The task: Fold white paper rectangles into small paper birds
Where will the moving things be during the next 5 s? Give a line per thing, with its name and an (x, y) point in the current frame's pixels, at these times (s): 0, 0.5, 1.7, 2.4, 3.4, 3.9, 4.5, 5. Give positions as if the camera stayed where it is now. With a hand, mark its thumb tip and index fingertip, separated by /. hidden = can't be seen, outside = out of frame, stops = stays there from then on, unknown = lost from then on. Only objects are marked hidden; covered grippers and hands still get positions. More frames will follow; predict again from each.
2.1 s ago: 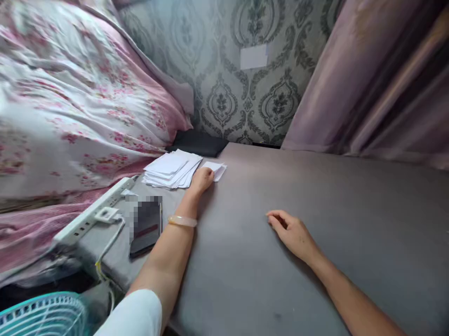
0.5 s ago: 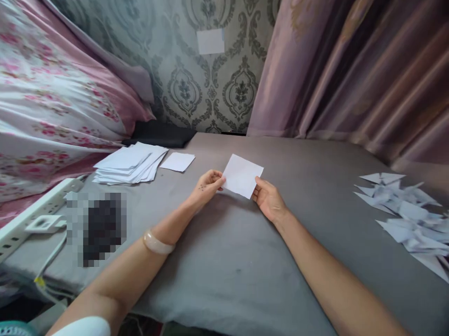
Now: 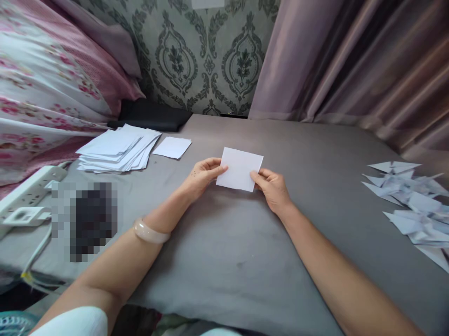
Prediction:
small white paper sheet: (239, 170) (242, 190) stops
left hand: (226, 162)/(228, 165) (226, 192)/(235, 193) (229, 182)/(226, 190) (229, 183)/(225, 190) (228, 183)/(223, 189) (231, 187)/(234, 190) (219, 205)/(224, 210) (214, 205)/(220, 211)
right hand: (250, 172)/(247, 172) (260, 197)/(246, 193) (258, 189)/(259, 198) (258, 189)/(260, 198) (256, 189)/(261, 198) (254, 191)/(244, 193) (230, 210)/(232, 191) (245, 209)/(249, 199)

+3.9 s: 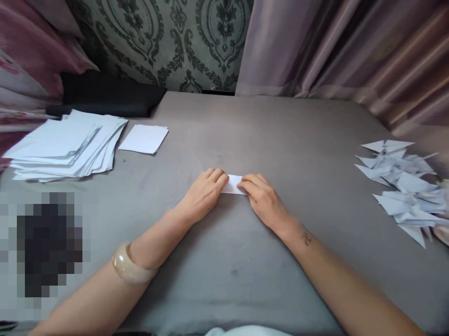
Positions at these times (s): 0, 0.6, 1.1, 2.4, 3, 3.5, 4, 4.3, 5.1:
small white paper sheet: (233, 185) (232, 184) (232, 185) (245, 198) (238, 193) stops
left hand: (221, 184)/(224, 186) (208, 207)/(215, 211) (202, 209)/(210, 214) (229, 198)/(240, 191) (231, 204)/(228, 206) (231, 191)/(226, 201) (232, 189)/(226, 199) stops
right hand: (246, 188)/(235, 189) (221, 212)/(222, 189) (237, 209)/(241, 196) (259, 194)/(250, 194) (247, 204)/(244, 208) (248, 193)/(248, 204) (247, 191)/(251, 203) stops

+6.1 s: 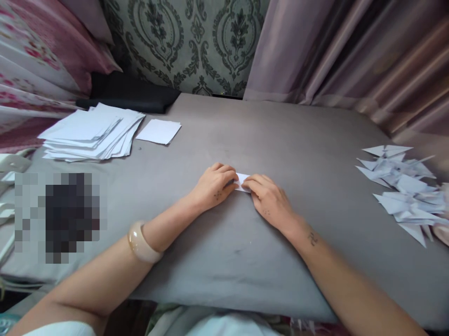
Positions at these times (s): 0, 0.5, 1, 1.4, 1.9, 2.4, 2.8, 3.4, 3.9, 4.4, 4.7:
left hand: (238, 184)/(238, 183) (233, 186)/(238, 186) (222, 197)/(232, 200) (240, 194)/(239, 189) (239, 187)/(234, 187) (232, 186)/(228, 189) (230, 187)/(227, 189) (228, 182)/(228, 186) stops
right hand: (252, 188)/(241, 190) (251, 195)/(236, 192) (259, 196)/(248, 197) (263, 191)/(251, 191) (255, 187)/(246, 182) (249, 191)/(245, 188) (249, 191)/(246, 190) (247, 183)/(247, 190) (247, 183)/(249, 190) stops

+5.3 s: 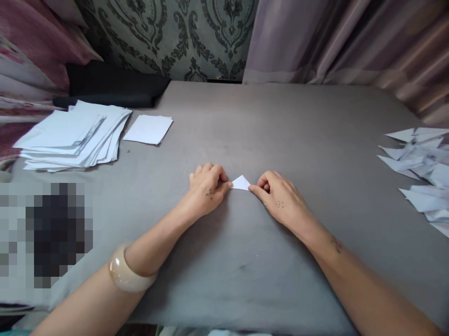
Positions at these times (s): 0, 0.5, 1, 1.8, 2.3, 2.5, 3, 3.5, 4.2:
small white paper sheet: (241, 183) (240, 183) (240, 183) (238, 184) (245, 186) (246, 171) (251, 158) (247, 160) (246, 161)
left hand: (230, 183)/(224, 184) (231, 186)/(232, 189) (237, 212)/(236, 210) (233, 194)/(227, 201) (234, 187)/(234, 187) (235, 178)/(235, 178) (243, 161)/(240, 155) (241, 160)/(240, 154) (258, 177)/(247, 152)
right hand: (252, 186)/(260, 190) (249, 195)/(241, 194) (252, 202)/(238, 191) (258, 202)/(247, 195) (265, 191)/(255, 182) (262, 174)/(259, 170) (248, 165)/(254, 145) (257, 159)/(253, 152) (250, 166)/(255, 155)

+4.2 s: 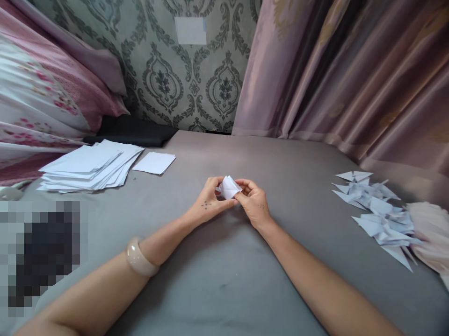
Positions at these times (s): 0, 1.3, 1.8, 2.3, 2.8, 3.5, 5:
left hand: (237, 200)/(230, 182) (224, 183)/(223, 183) (223, 200)/(224, 181) (229, 202)/(234, 202) (234, 209)/(227, 210) (230, 204)/(231, 204) (233, 198)/(229, 200)
right hand: (231, 191)/(235, 183) (241, 181)/(243, 183) (237, 185)/(238, 178) (242, 192)/(233, 190) (242, 210)/(239, 208) (244, 208)/(242, 211) (247, 205)/(244, 210)

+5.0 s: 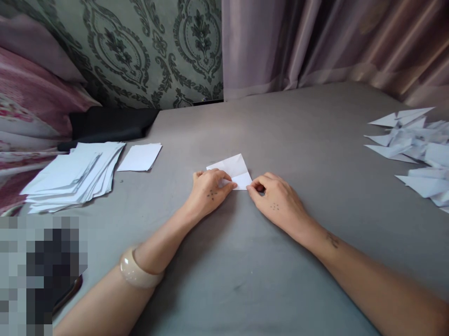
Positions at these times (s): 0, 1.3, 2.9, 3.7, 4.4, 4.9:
right hand: (254, 187)/(252, 193) (257, 187)/(260, 191) (254, 199)/(238, 193) (254, 200)/(234, 189) (249, 195)/(238, 185) (247, 196)/(243, 199)

